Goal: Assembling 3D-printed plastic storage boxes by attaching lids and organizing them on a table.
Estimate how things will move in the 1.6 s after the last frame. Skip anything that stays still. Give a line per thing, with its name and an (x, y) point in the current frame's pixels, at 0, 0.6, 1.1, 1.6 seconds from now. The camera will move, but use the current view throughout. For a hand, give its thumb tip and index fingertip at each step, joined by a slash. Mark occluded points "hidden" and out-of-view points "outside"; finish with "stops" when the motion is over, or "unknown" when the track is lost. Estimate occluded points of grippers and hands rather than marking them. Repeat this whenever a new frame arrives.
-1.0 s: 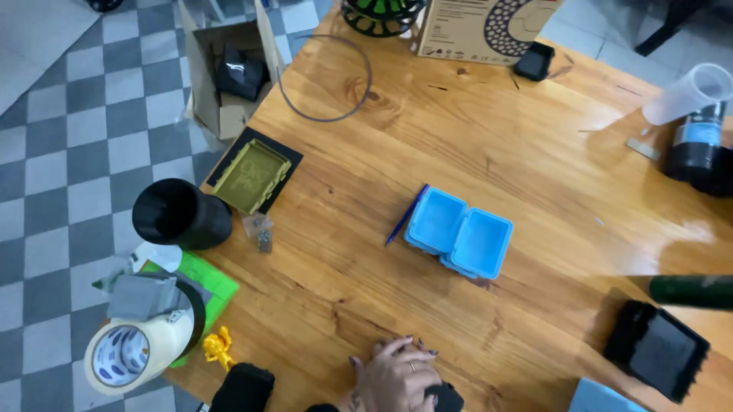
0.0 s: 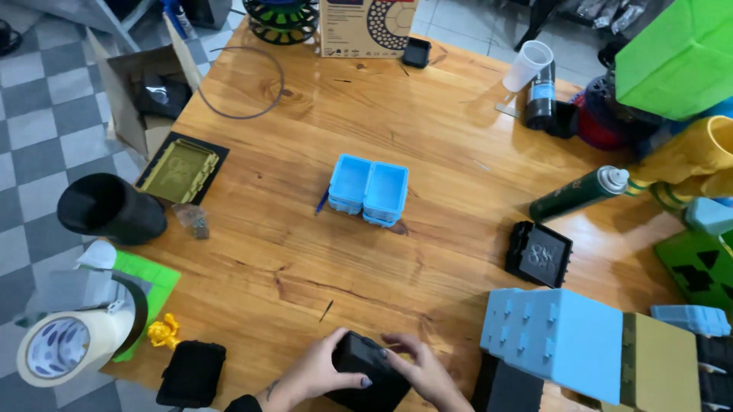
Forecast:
black plastic storage box: (366, 373) (401, 370) hidden hidden
left hand: (363, 383)/(352, 337) (403, 353)/(407, 336) unknown
right hand: (388, 356)/(384, 339) (340, 317)/(354, 286) (336, 311)/(339, 284) (329, 330)/(331, 299)

